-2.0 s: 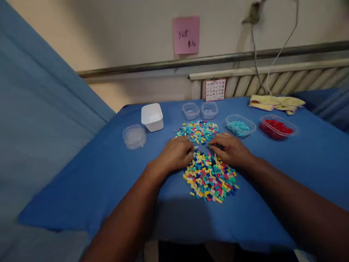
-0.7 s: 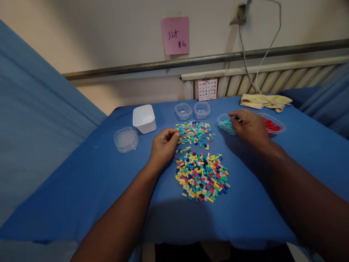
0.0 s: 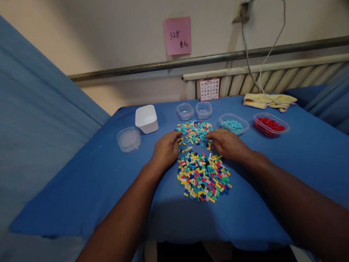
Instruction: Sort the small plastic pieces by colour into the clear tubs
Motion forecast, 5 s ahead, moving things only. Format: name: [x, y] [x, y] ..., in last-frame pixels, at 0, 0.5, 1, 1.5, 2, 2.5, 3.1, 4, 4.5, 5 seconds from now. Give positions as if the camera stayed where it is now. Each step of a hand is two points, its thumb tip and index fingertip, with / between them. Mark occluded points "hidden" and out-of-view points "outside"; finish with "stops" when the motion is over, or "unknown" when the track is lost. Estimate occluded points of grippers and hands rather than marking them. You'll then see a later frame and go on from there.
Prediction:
left hand: [176, 141]/[182, 134] [172, 141]/[180, 132] [173, 144]/[183, 137] [173, 147]/[183, 142] [171, 153]/[181, 151] [173, 151]/[174, 152] [184, 146]/[188, 144] [189, 143]/[185, 141] [199, 142]/[193, 141] [184, 138]/[187, 136]
right hand: [216, 141]/[205, 139] [215, 142]/[203, 137] [215, 142]/[203, 136] [212, 148]/[198, 145] [211, 154]/[199, 153] [219, 136]/[210, 134] [220, 138]/[213, 132] [204, 145]/[198, 144] [195, 146]/[194, 142] [233, 120]/[232, 118]

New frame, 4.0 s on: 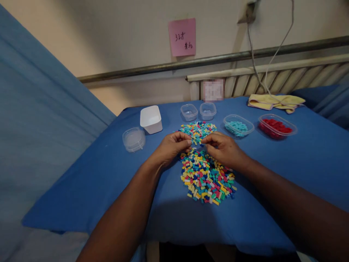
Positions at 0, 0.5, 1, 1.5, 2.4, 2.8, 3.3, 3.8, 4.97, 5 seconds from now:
left hand: [193, 143]/[189, 141] [203, 142]/[197, 141] [188, 138]/[191, 136] [191, 142]/[192, 143] [205, 139]/[202, 141] [203, 138]/[201, 133] [205, 146]/[204, 137] [187, 140]/[188, 132] [175, 141]/[183, 134] [174, 140]/[182, 134]
right hand: [208, 146]/[202, 144] [199, 146]/[198, 142] [238, 121]/[236, 118] [209, 141]/[202, 139] [203, 142]/[198, 138] [206, 143]/[199, 144] [233, 124]/[228, 119] [201, 135]/[204, 126] [187, 155]/[183, 145] [188, 157]/[183, 147]

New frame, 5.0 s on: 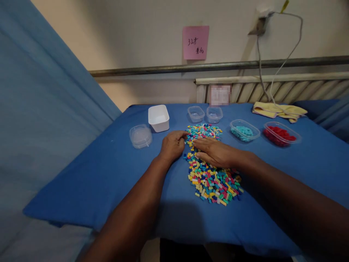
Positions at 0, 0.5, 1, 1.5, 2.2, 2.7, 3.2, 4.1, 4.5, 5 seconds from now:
small pile of multicoloured plastic pieces: [203, 132] [203, 132] [203, 132] [203, 132] [203, 132] [203, 132] [203, 132] [218, 130] [208, 130] [206, 130]
left hand: [181, 139]/[189, 134] [180, 139]/[189, 135] [184, 143]/[193, 141] [181, 145]/[189, 144] [178, 147]/[182, 146] [180, 143]/[183, 143] [182, 146]/[182, 146] [213, 126]/[216, 126] [194, 133]/[196, 132] [193, 142]/[196, 143]
right hand: [195, 156]/[190, 146] [207, 164]/[200, 149] [205, 161]/[200, 150] [211, 166]/[204, 161] [217, 162]/[206, 158] [221, 161]/[210, 162] [219, 156]/[213, 161] [227, 139]/[220, 129] [225, 145]/[215, 135] [220, 153]/[215, 151]

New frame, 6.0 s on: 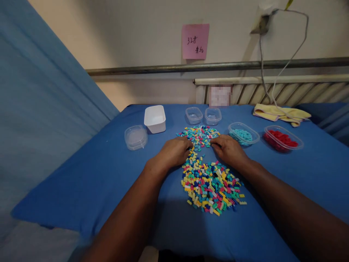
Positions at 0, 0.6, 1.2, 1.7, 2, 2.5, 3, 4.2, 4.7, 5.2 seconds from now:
left hand: [188, 151]/[191, 151] [188, 153]/[193, 151] [192, 150]/[195, 148] [211, 148]/[208, 143] [199, 146]/[202, 144] [195, 148]/[198, 150] [195, 153]/[197, 152] [211, 142]/[209, 140] [200, 147]/[202, 142] [199, 149]/[201, 143]
right hand: [214, 145]/[210, 143] [215, 146]/[214, 148] [227, 140]/[221, 138] [212, 148]/[208, 147] [235, 131]/[232, 129] [220, 145]/[212, 141] [210, 149]/[202, 143] [214, 145]/[211, 143] [239, 132]/[235, 128] [211, 148]/[205, 143]

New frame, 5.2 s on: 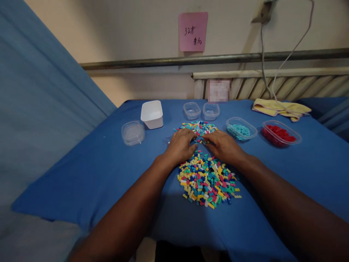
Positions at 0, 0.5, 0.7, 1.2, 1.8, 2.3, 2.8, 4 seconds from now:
left hand: [196, 145]/[198, 138] [196, 147]/[197, 145] [197, 147]/[196, 147] [197, 147]/[199, 146] [200, 143]/[200, 142] [203, 140]/[201, 137] [205, 138]/[204, 138] [196, 133]/[197, 132]
right hand: [207, 144]/[201, 139] [205, 148]/[201, 149] [206, 147]/[201, 149] [206, 144]/[202, 144] [208, 147]/[206, 146] [203, 144]/[200, 141] [204, 138]/[203, 137] [249, 120]/[242, 118]

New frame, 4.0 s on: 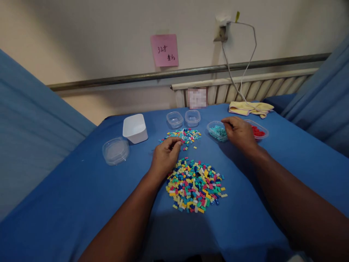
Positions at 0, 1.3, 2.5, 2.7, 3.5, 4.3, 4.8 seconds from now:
left hand: [181, 143]/[182, 142] [160, 140]/[163, 138] [177, 142]/[176, 140] [151, 141]/[154, 140] [164, 151]/[166, 149] [183, 147]/[183, 145] [181, 145]/[180, 145]
right hand: [226, 124]/[220, 122] [193, 147]/[188, 144] [195, 145]/[191, 145] [217, 128]/[214, 126] [195, 153]/[191, 152] [189, 153]/[187, 145] [189, 150]/[190, 147]

